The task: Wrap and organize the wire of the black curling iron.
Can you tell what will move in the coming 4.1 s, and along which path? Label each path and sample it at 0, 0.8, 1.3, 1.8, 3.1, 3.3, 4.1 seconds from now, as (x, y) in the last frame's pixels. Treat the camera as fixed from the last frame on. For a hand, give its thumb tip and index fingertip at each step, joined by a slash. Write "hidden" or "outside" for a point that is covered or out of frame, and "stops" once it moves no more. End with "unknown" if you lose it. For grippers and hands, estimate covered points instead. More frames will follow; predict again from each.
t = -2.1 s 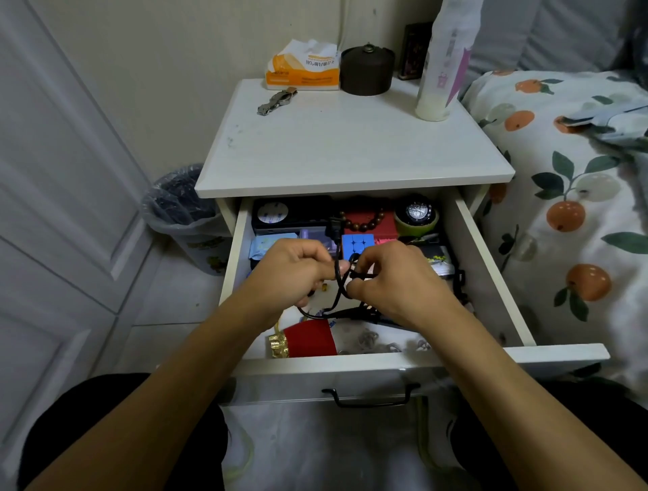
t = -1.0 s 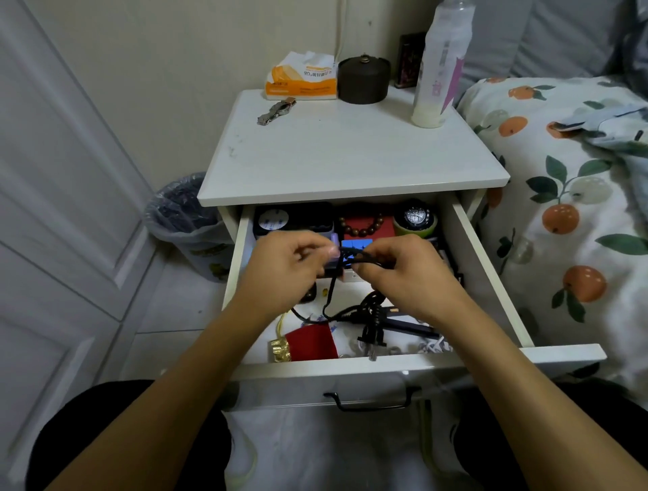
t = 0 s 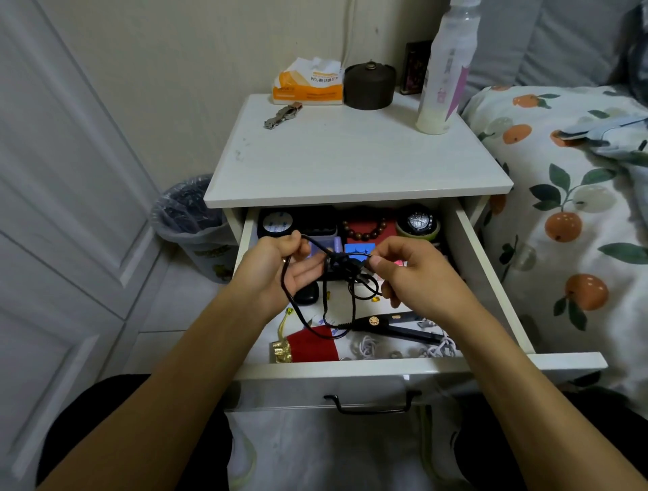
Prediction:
black curling iron's power cord: (342, 266) (331, 265) (353, 252) (368, 259) (368, 266) (360, 257) (353, 262)
left hand: (302, 237)/(310, 239) (305, 239)/(310, 237) (307, 230)/(305, 239) (286, 235)/(284, 248) (337, 272)/(353, 267) (330, 262)/(345, 259) (342, 250)/(336, 263)
right hand: (373, 256)/(373, 269) (344, 275)/(356, 292) (381, 261)/(385, 282) (388, 255)/(382, 264) (385, 269)/(385, 256) (372, 261)/(369, 232) (358, 254)/(368, 262)

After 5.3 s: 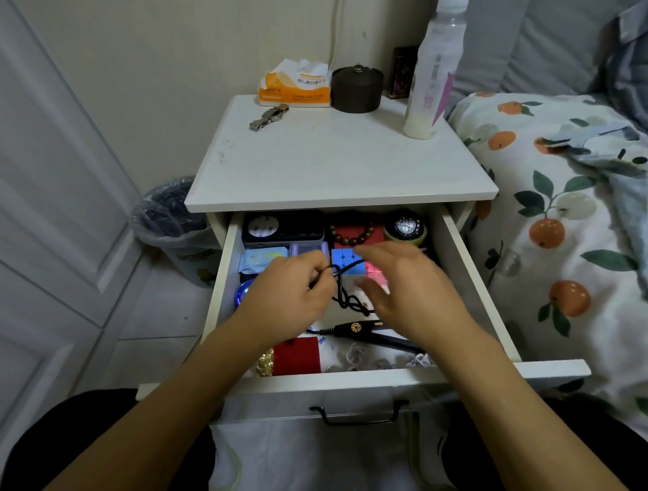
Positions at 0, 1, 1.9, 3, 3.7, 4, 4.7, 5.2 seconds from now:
black curling iron's power cord: (342, 289) (344, 295) (336, 267) (324, 282) (319, 269) (330, 269) (326, 275) (328, 281)
left hand: (328, 269)/(321, 287) (327, 255)/(313, 276) (309, 249)/(306, 267) (315, 263)/(308, 280) (300, 243)/(298, 270) (307, 260)/(319, 265) (319, 280)/(324, 266) (317, 285)/(322, 268)
right hand: (358, 275)/(353, 255) (359, 255)/(374, 278) (374, 246)/(373, 259) (345, 289)/(348, 295) (388, 282)/(384, 296) (361, 269)/(364, 256) (355, 268)/(342, 250) (344, 277)/(327, 273)

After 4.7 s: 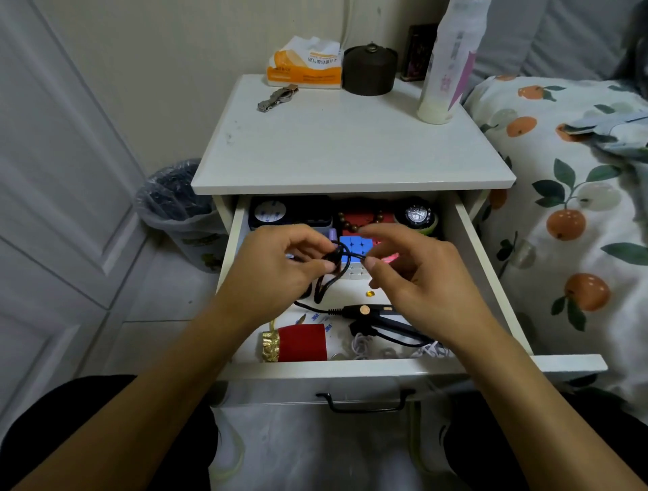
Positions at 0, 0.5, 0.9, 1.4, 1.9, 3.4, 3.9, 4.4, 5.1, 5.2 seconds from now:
black curling iron's power cord: (336, 261) (339, 268) (344, 265) (336, 257) (334, 267) (329, 275) (333, 269) (338, 275) (324, 289) (324, 285)
left hand: (329, 266)/(335, 252) (327, 271)/(332, 254) (330, 256)/(334, 244) (316, 246)/(333, 232) (323, 250)/(333, 229) (297, 233)/(305, 235) (321, 240)/(338, 249) (333, 242)/(351, 239) (324, 239)/(343, 230) (321, 239)/(342, 228)
right hand: (367, 255)/(354, 236) (356, 264)/(338, 259) (362, 249)/(359, 263) (361, 244)/(357, 259) (361, 251)/(359, 267) (361, 244)/(361, 262) (360, 246)/(345, 255) (364, 233)/(350, 263) (356, 271)/(339, 254) (356, 265)/(342, 252)

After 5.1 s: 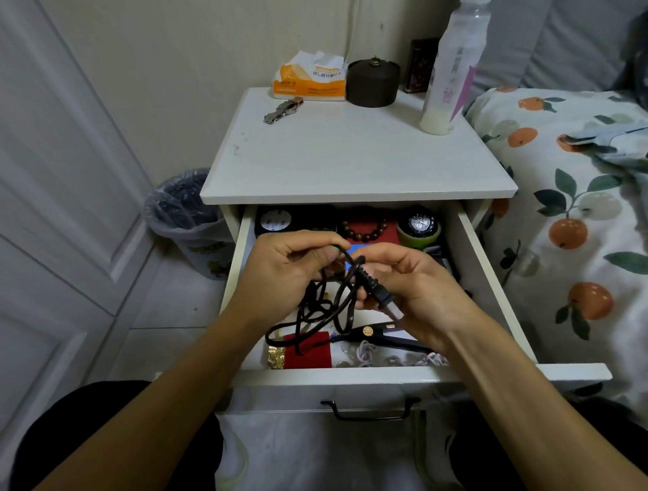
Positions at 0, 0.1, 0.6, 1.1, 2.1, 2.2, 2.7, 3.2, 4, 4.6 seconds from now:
black curling iron's power cord: (329, 297) (329, 293) (341, 277) (355, 276) (313, 273) (332, 267) (308, 287) (338, 278) (354, 272) (343, 261)
left hand: (329, 248)/(348, 239) (327, 248)/(347, 238) (311, 250)/(326, 244) (299, 245)/(314, 243) (312, 240)/(327, 249) (324, 245)/(340, 256) (322, 235)/(316, 262) (340, 240)/(341, 266) (343, 296)/(355, 288) (337, 267)/(344, 244)
right hand: (360, 279)/(345, 262) (360, 273)/(347, 261) (380, 259)/(378, 256) (419, 258)/(398, 256) (400, 232)/(429, 274) (396, 245)/(408, 271) (384, 246)/(413, 288) (364, 252)/(361, 255) (376, 252)/(382, 267) (361, 258)/(354, 274)

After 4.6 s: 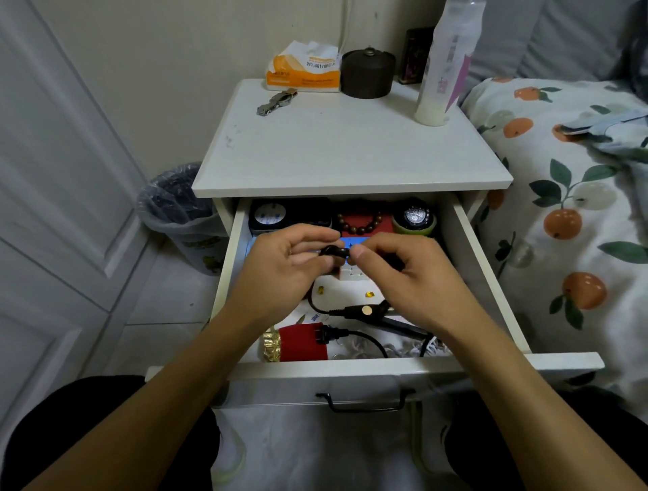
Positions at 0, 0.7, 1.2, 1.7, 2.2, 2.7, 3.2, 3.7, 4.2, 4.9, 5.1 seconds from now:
black curling iron's power cord: (336, 253) (334, 259) (342, 271) (320, 268) (332, 280) (345, 266) (336, 258) (325, 266) (331, 273) (331, 297) (337, 307)
left hand: (331, 259)/(338, 236) (310, 256)/(322, 249) (334, 257)/(342, 254) (287, 245)/(309, 238) (321, 279)/(339, 273) (301, 245)/(318, 244) (318, 238)/(325, 251) (308, 253)/(336, 220) (334, 252)/(332, 262) (286, 293)/(314, 246) (321, 311)/(339, 313)
right hand: (354, 249)/(348, 265) (349, 270)/(345, 253) (347, 260)/(345, 262) (345, 259)/(343, 268) (362, 251)/(363, 263) (357, 270)/(395, 271) (351, 256)/(374, 263) (360, 246)/(365, 265) (358, 243)/(344, 243) (368, 244)/(362, 252) (372, 242)/(362, 247)

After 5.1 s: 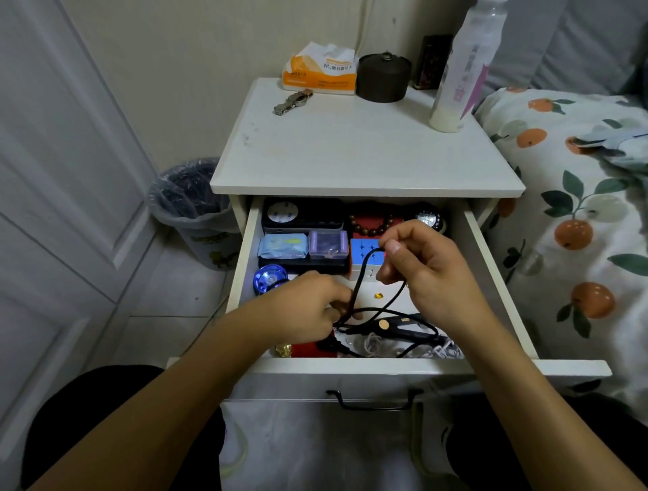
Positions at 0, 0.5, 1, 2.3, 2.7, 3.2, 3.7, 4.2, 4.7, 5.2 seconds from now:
black curling iron's power cord: (351, 307) (348, 309) (357, 288) (317, 308) (316, 317) (322, 332) (300, 304) (205, 310) (192, 313) (211, 334)
left hand: (334, 311)/(351, 313) (323, 283)/(332, 284) (356, 280)/(368, 267) (305, 291)/(309, 285) (332, 268)/(332, 284) (315, 320)/(292, 314) (287, 263)/(283, 260) (43, 227)/(49, 191) (169, 307)/(169, 262) (162, 296)/(171, 304)
right hand: (389, 245)/(380, 249) (376, 260)/(374, 264) (361, 277)/(353, 287) (377, 265)/(368, 275) (395, 294)/(380, 283) (368, 321)/(370, 316) (338, 304)/(323, 292) (266, 267)/(270, 287) (232, 285)/(189, 265) (257, 327)/(259, 339)

